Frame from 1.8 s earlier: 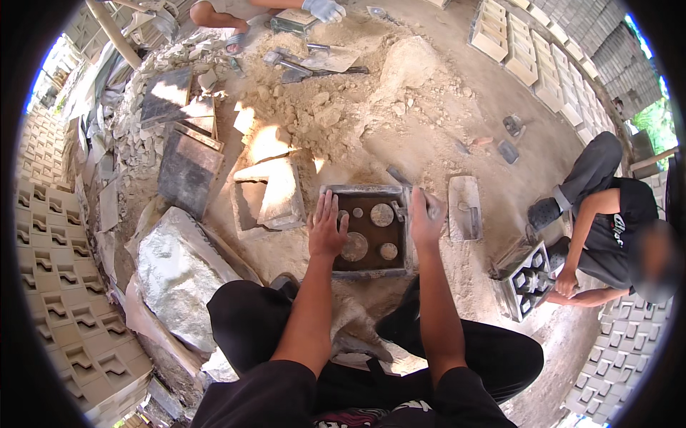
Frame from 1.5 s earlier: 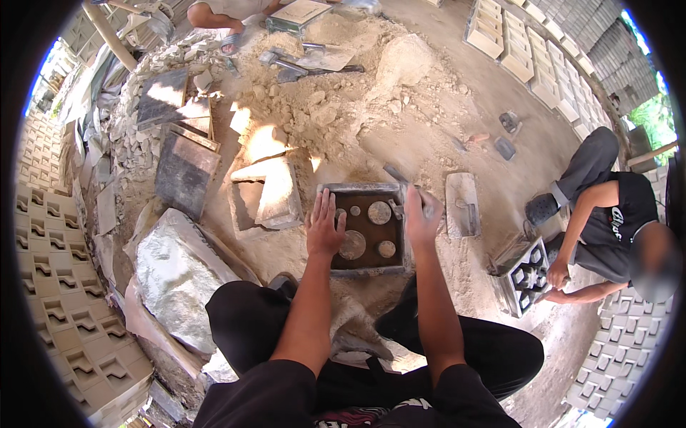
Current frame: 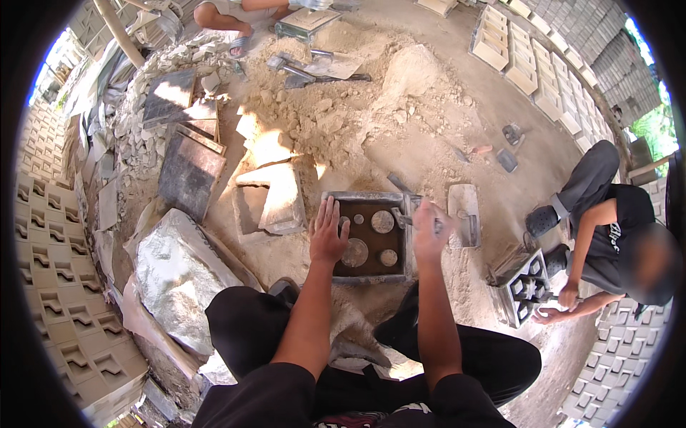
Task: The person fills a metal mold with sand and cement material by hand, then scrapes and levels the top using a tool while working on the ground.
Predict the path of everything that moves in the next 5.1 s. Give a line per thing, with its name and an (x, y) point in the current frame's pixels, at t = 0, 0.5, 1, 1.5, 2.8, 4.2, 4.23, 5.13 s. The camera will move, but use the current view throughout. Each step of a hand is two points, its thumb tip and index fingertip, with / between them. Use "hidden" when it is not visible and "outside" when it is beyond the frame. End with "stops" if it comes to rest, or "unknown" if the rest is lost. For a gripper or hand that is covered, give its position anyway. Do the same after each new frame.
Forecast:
right hand: (423, 197)/(421, 220) (431, 202)/(429, 226) (420, 201)/(417, 225) (430, 203)/(426, 227) (419, 200)/(413, 214) (416, 195)/(411, 211) (414, 193)/(408, 209) (421, 193)/(422, 218)

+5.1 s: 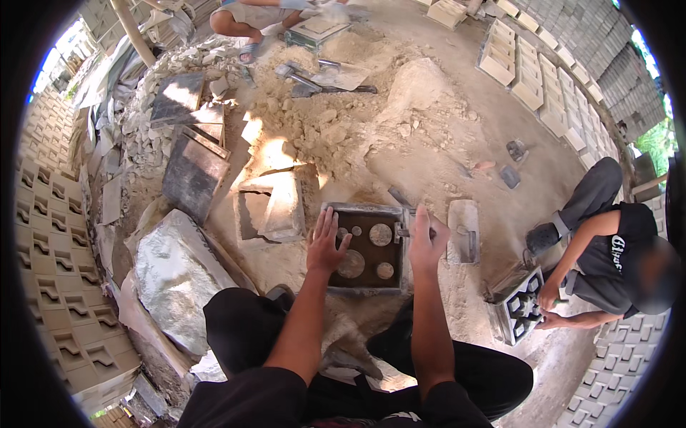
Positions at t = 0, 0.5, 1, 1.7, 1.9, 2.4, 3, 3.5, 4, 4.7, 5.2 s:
metal hand tamper: (414, 233) (413, 232) (412, 237) (408, 235) (411, 239) (416, 238) (417, 234) (421, 224) (425, 227) (423, 255) (421, 257)
right hand: (419, 209)/(419, 233) (418, 209)/(413, 228) (416, 213)/(411, 230) (408, 209)/(409, 231) (411, 214)/(410, 232) (420, 219)/(417, 234) (423, 209)/(420, 230) (426, 197)/(421, 221) (427, 201)/(423, 216) (428, 227)/(420, 238) (426, 232)/(422, 253)

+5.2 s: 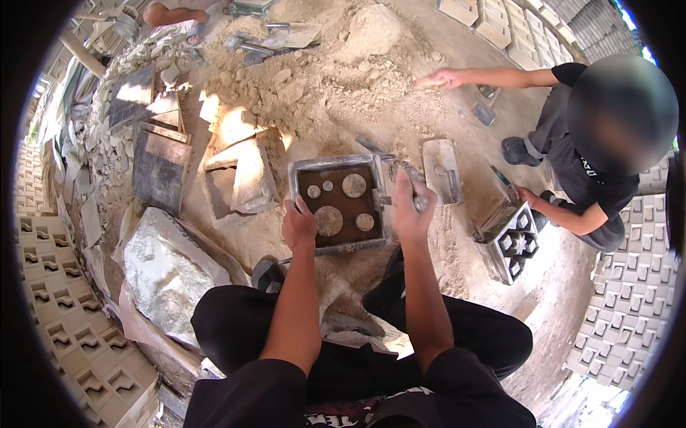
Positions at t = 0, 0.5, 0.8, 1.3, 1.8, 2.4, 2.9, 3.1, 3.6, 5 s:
metal hand tamper: (399, 201) (398, 202) (401, 209) (403, 225) (397, 237) (395, 201) (389, 200) (406, 209) (399, 218) (400, 226)
left hand: (300, 196)/(294, 203) (300, 195)/(296, 204) (301, 196)/(297, 205) (304, 193)/(300, 202) (303, 194)/(298, 202) (304, 192)/(299, 202) (302, 194)/(298, 203) (301, 192)/(297, 202) (298, 192)/(293, 201) (335, 205)/(314, 179)
right hand: (400, 174)/(400, 197) (396, 172)/(394, 192) (406, 178)/(403, 202) (405, 199)/(403, 221) (403, 212)/(399, 235) (391, 174)/(389, 192) (382, 177)/(382, 194) (402, 180)/(395, 200) (400, 192)/(395, 214) (400, 200)/(393, 218)

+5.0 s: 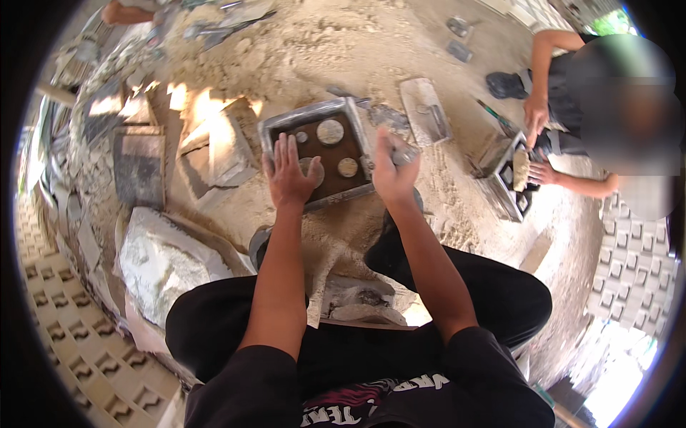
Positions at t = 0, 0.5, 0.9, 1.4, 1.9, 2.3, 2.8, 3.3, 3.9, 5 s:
metal hand tamper: (386, 162) (380, 128) (370, 112) (363, 91) (359, 108) (375, 142) (389, 162) (384, 159) (384, 158) (377, 165)
right hand: (380, 133)/(378, 155) (376, 99)/(373, 120) (360, 86)/(359, 106) (339, 72)/(344, 90) (344, 87)/(349, 108) (364, 122)/(371, 140) (371, 140)/(373, 151) (374, 133)/(372, 148) (377, 134)/(373, 149) (368, 134)/(369, 158)

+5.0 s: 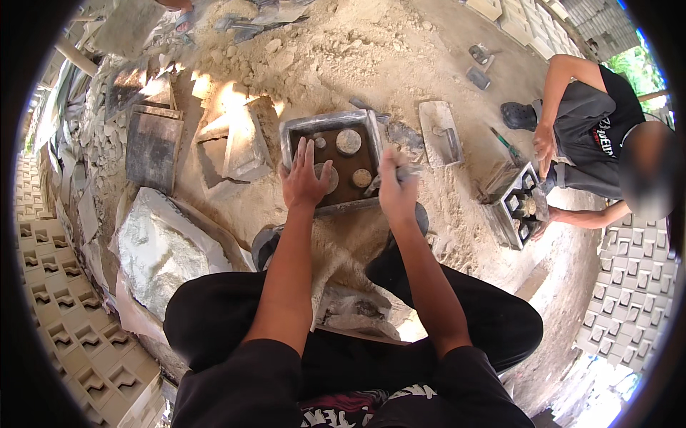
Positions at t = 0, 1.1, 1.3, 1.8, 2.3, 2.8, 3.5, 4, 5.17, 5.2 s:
metal hand tamper: (387, 180) (363, 200) (364, 196) (364, 196) (359, 197) (369, 202) (358, 192) (363, 200) (346, 193) (346, 189)
left hand: (329, 163)/(310, 142) (319, 172)/(306, 146) (320, 171)/(308, 146) (318, 169)/(304, 147) (320, 169)/(308, 147) (320, 170)/(308, 149) (319, 167)/(306, 147) (319, 168)/(308, 148) (279, 159)/(276, 144) (274, 160)/(272, 145)
right hand: (382, 149)/(379, 171) (354, 179)/(363, 204) (352, 170)/(357, 195) (357, 177)/(361, 201) (353, 174)/(362, 198) (365, 178)/(370, 203) (355, 169)/(361, 194) (351, 180)/(362, 202) (338, 162)/(346, 190) (333, 161)/(343, 188)

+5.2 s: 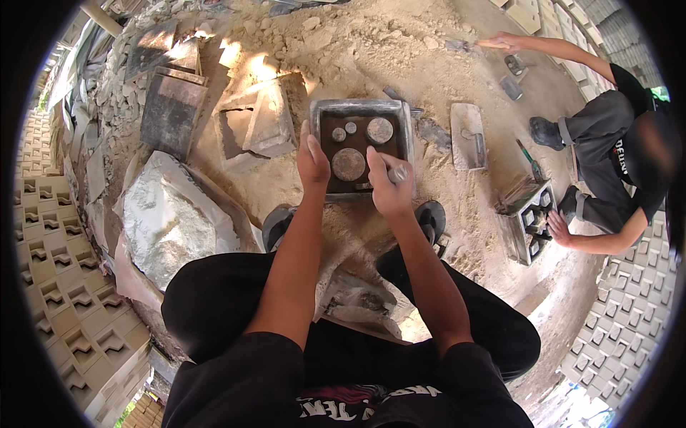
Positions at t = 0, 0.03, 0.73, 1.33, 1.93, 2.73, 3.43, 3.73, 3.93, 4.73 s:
metal hand tamper: (379, 181) (380, 177) (364, 184) (345, 180) (383, 182) (409, 170) (388, 148) (374, 141) (379, 134) (409, 144)
left hand: (310, 136)/(308, 120) (305, 136)/(304, 121) (304, 141)/(315, 137) (295, 136)/(314, 141) (298, 134)/(315, 151) (324, 127)/(314, 139) (323, 131)/(317, 142) (329, 131)/(318, 140) (333, 132)/(319, 138) (330, 133)/(312, 140)
right hand: (376, 148)/(380, 178) (372, 146)/(377, 176) (354, 157)/(354, 184) (329, 156)/(336, 181) (373, 156)/(376, 182) (419, 142)/(405, 169) (378, 122)/(377, 147) (363, 113)/(363, 134) (365, 106)/(364, 125) (403, 113)/(406, 131)

